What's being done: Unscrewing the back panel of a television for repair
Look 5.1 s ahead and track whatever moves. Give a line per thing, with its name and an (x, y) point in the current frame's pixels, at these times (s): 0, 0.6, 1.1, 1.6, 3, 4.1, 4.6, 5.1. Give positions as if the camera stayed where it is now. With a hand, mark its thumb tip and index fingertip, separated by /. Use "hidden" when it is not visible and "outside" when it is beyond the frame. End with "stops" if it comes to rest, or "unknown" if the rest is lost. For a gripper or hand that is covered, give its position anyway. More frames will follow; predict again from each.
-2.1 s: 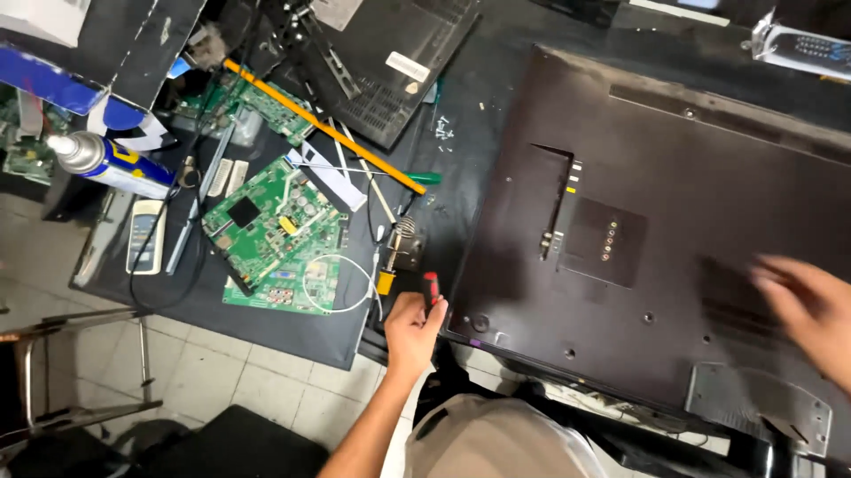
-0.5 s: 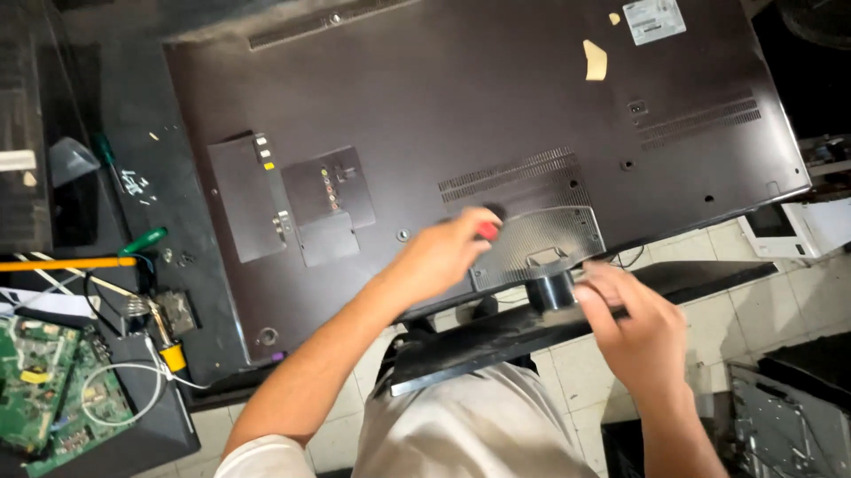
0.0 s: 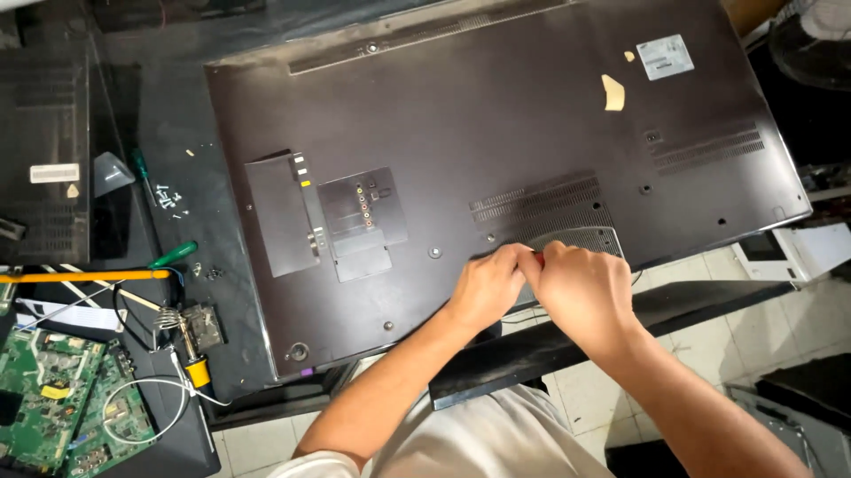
left hand: (529, 266)/(527, 255) (539, 265)/(521, 249) (522, 262)/(535, 240) (515, 294)/(547, 225) (509, 222)/(504, 223) (484, 218)/(484, 229) (494, 207)/(487, 218) (470, 224)/(470, 231)
right hand: (528, 258)/(559, 278) (540, 266)/(561, 262) (531, 248)/(553, 265) (509, 259)/(534, 259) (502, 252)/(499, 242) (495, 241)/(479, 218) (548, 221)/(532, 200) (590, 245)/(575, 228)

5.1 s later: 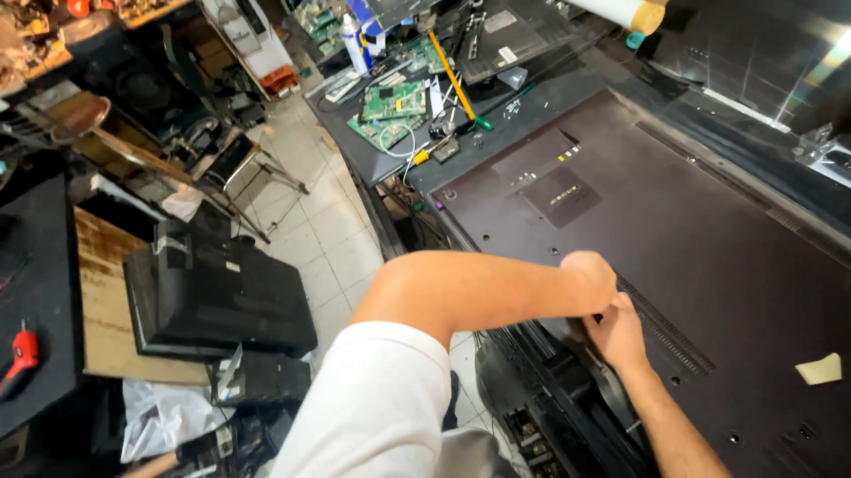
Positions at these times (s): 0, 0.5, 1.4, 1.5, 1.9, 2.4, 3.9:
left hand: (593, 296)/(586, 298) (603, 307)/(597, 311) (605, 310)/(598, 311) (605, 316)/(597, 316) (617, 312)/(605, 310) (614, 300)/(599, 306) (576, 308)/(567, 313)
right hand: (632, 402)/(642, 385) (587, 312)/(595, 302) (575, 315)/(583, 304) (575, 316)/(582, 304) (566, 311)/(572, 300) (557, 308)/(560, 300) (598, 306)/(600, 302)

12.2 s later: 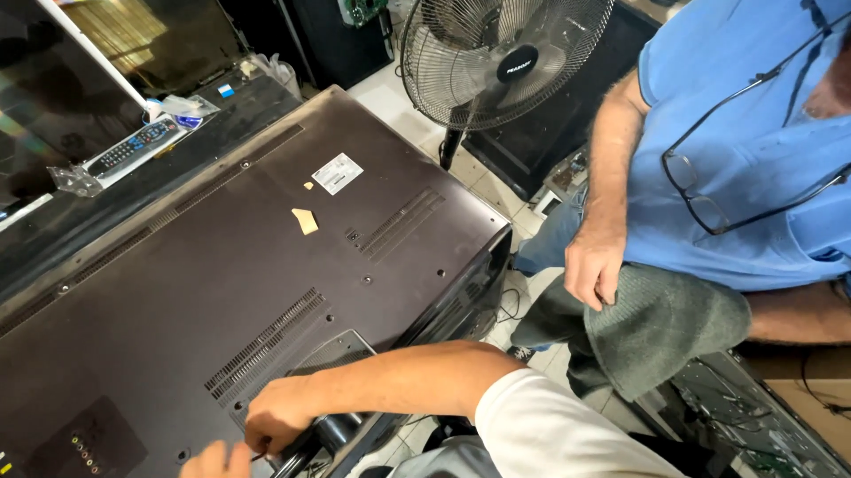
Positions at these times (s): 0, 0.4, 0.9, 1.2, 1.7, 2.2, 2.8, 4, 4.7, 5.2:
left hand: (254, 460)/(241, 470) (242, 469)/(233, 476) (231, 469)/(235, 468) outside (332, 371)/(334, 385) (340, 362)/(342, 371) (310, 345)/(313, 357) (330, 354)/(330, 359) (326, 347)/(308, 373) (321, 367)/(317, 376)
right hand: (272, 455)/(269, 451) (275, 462)/(259, 455) (269, 450)/(273, 440) (269, 449)/(265, 445) (327, 284)/(326, 286) (371, 347)/(360, 352) (357, 332)/(336, 339) (344, 343)/(343, 342) stops

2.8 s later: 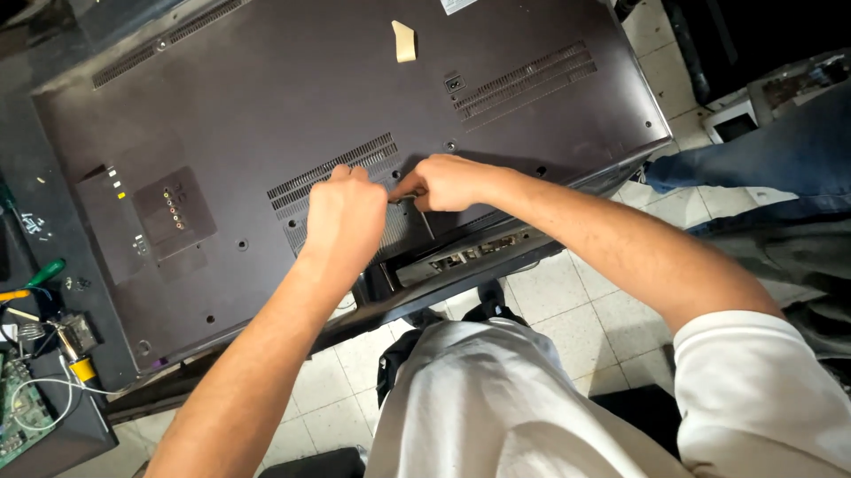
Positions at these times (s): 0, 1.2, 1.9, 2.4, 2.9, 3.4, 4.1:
left hand: (363, 201)/(362, 215) (382, 216)/(382, 220) (383, 205)/(360, 223) (372, 223)/(367, 230) (386, 196)/(386, 200) (377, 210)/(378, 216) (386, 205)/(382, 216)
right hand: (418, 205)/(395, 202) (403, 207)/(403, 205) (400, 211)/(404, 205) (401, 207)/(405, 201) (403, 201)/(414, 196) (402, 208)/(409, 201) (405, 206)/(417, 196)

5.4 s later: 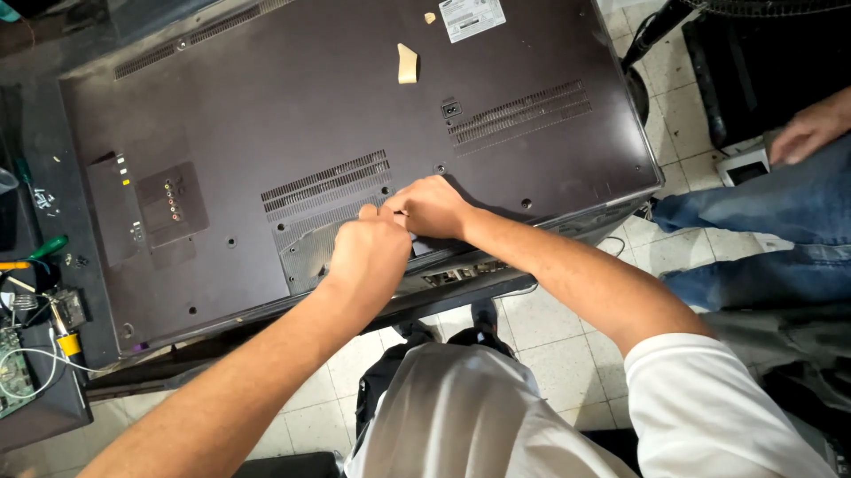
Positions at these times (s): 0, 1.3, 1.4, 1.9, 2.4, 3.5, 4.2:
left hand: (381, 241)/(382, 249) (390, 241)/(388, 246) (394, 240)/(392, 242) (382, 243)/(385, 244) (388, 247)/(385, 247) (387, 237)/(389, 239) (382, 260)/(385, 236)
right hand: (388, 219)/(399, 218) (394, 219)/(387, 216) (398, 219)/(392, 218) (392, 217)/(386, 217) (388, 174)/(385, 183) (407, 246)/(421, 236) (416, 238)/(427, 237)

